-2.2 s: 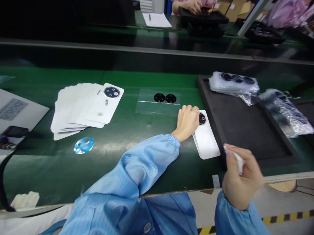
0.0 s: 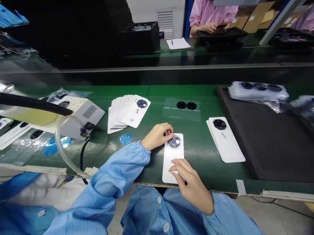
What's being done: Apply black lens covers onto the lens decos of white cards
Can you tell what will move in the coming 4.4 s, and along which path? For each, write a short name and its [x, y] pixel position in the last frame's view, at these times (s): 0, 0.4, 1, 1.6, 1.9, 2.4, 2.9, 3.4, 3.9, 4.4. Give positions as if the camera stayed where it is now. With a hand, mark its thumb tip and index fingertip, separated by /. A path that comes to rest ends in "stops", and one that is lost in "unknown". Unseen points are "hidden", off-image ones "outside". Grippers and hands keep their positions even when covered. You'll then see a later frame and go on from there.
folded white wipe: [176, 172] [168, 166] [163, 167] [163, 168] [163, 167] [163, 168] [184, 154] [183, 149] [184, 148] [187, 144]
blue protective film: [174, 141] [174, 142] [175, 142] [175, 142] [174, 143] [162, 133] [125, 138] stops
left hand: [174, 135]/[173, 134] [172, 135]/[174, 136] [169, 135]/[173, 138] [169, 141]/[170, 142] [166, 143]/[168, 144] [154, 134]/[155, 137] [123, 137]/[123, 136] [174, 158]/[171, 135] [173, 158]/[169, 134] [168, 157]/[160, 134]
right hand: [176, 172]/[171, 177] [166, 165]/[162, 169] [164, 167]/[160, 171] [164, 167]/[160, 171] [163, 167]/[160, 171] [164, 168]/[160, 171] [186, 157]/[179, 156] [186, 152]/[177, 145] [185, 148]/[177, 143] [182, 142]/[180, 143]

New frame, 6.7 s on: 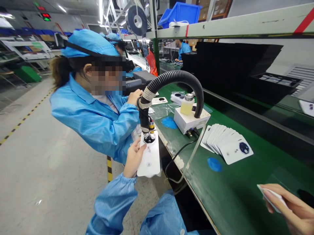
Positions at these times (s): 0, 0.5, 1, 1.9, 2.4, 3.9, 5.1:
white card with lens deco: hidden [148, 151] [179, 174] outside outside outside outside
folded white wipe: hidden hidden outside [276, 233] [266, 229] outside outside

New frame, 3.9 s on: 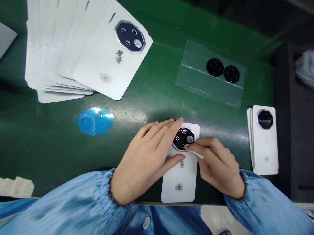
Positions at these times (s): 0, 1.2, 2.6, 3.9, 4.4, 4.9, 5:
folded white wipe: [194, 152] [240, 137] [240, 125] [272, 97] [251, 86] [251, 87] [249, 88]
black lens cover: [215, 67] [215, 67] [215, 67] [222, 69] [225, 64] [229, 59] [226, 56]
left hand: [183, 152]/[182, 121] [213, 65]/[209, 59] [214, 76]/[210, 55] [217, 76]/[228, 42] [230, 66]/[227, 67] [232, 71]/[232, 64] [231, 66]/[232, 57]
right hand: [201, 150]/[189, 146] [229, 132]/[226, 131] [229, 122]/[228, 119] [258, 89]/[257, 87] [251, 77]/[241, 79] [248, 74]/[239, 80] [247, 74]/[238, 80]

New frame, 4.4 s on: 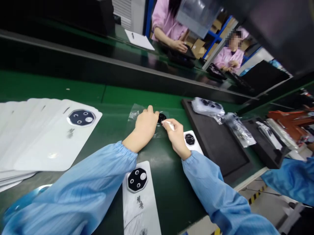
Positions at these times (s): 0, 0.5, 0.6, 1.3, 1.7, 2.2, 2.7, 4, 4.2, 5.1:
folded white wipe: [169, 125] [170, 125] [170, 126] [170, 126] [155, 170] [138, 183] [138, 183] [146, 187] [144, 188] [160, 169]
black lens cover: [153, 116] [152, 115] [150, 114] [122, 115] [126, 149] [128, 158] [130, 159] stops
left hand: [153, 118]/[155, 117] [155, 121]/[156, 116] [153, 119]/[154, 113] [119, 110]/[122, 106] [123, 140]/[131, 138] [125, 148]/[135, 147] [126, 150]/[136, 148] [130, 155]/[139, 148] stops
right hand: [166, 122]/[163, 122] [164, 120]/[164, 122] [164, 120]/[163, 122] [166, 120]/[165, 122] [149, 166]/[142, 167] [143, 181]/[132, 181] [146, 180]/[131, 181] [152, 184]/[138, 185] [150, 187]/[137, 184] [155, 169]/[152, 171]

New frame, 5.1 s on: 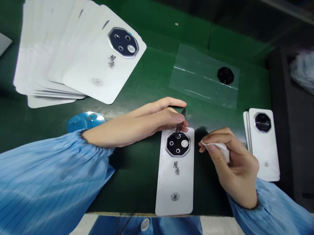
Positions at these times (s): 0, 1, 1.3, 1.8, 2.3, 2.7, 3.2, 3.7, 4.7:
white card with lens deco: [176, 171] [176, 171] [179, 179] [178, 180] [176, 177] stops
folded white wipe: [219, 149] [213, 172] [195, 196] hidden hidden hidden hidden hidden hidden
black lens cover: [181, 122] [170, 114] [177, 137] [179, 154] [180, 151] [180, 151] [181, 152] [182, 153] [184, 152]
left hand: [185, 114]/[190, 106] [173, 110]/[180, 96] [178, 154]/[181, 110] [177, 168]/[186, 138] [178, 164]/[186, 136] [177, 163]/[187, 136] [175, 163]/[188, 136] [178, 163]/[191, 135] [179, 160]/[194, 135]
right hand: [209, 145]/[205, 146] [209, 170]/[199, 174] [202, 189]/[185, 195] [195, 220]/[181, 223] [191, 219]/[177, 217] [193, 218]/[176, 215] [192, 217]/[175, 216] [191, 219]/[175, 214] [190, 217]/[175, 213]

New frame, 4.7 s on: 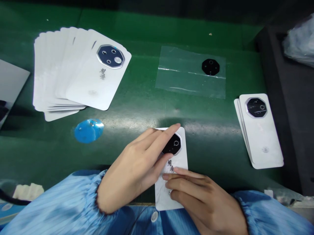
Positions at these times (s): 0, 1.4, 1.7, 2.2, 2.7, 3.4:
white card with lens deco: [171, 168] [167, 169] [165, 171] [165, 167] [156, 169] [148, 175]
folded white wipe: hidden hidden hidden [201, 142] [200, 164] [192, 165]
black lens cover: [172, 144] [168, 143] [166, 143] [162, 142] [156, 141] [152, 145]
left hand: [169, 152]/[179, 127] [169, 164]/[163, 122] [169, 162]/[165, 124] [164, 157]/[156, 116] [158, 144]/[152, 123] [158, 141]/[150, 128]
right hand: [181, 202]/[170, 200] [182, 177]/[171, 166] [175, 176]/[167, 165] [199, 136]/[198, 143] [200, 161]/[204, 173] [193, 167]/[204, 175]

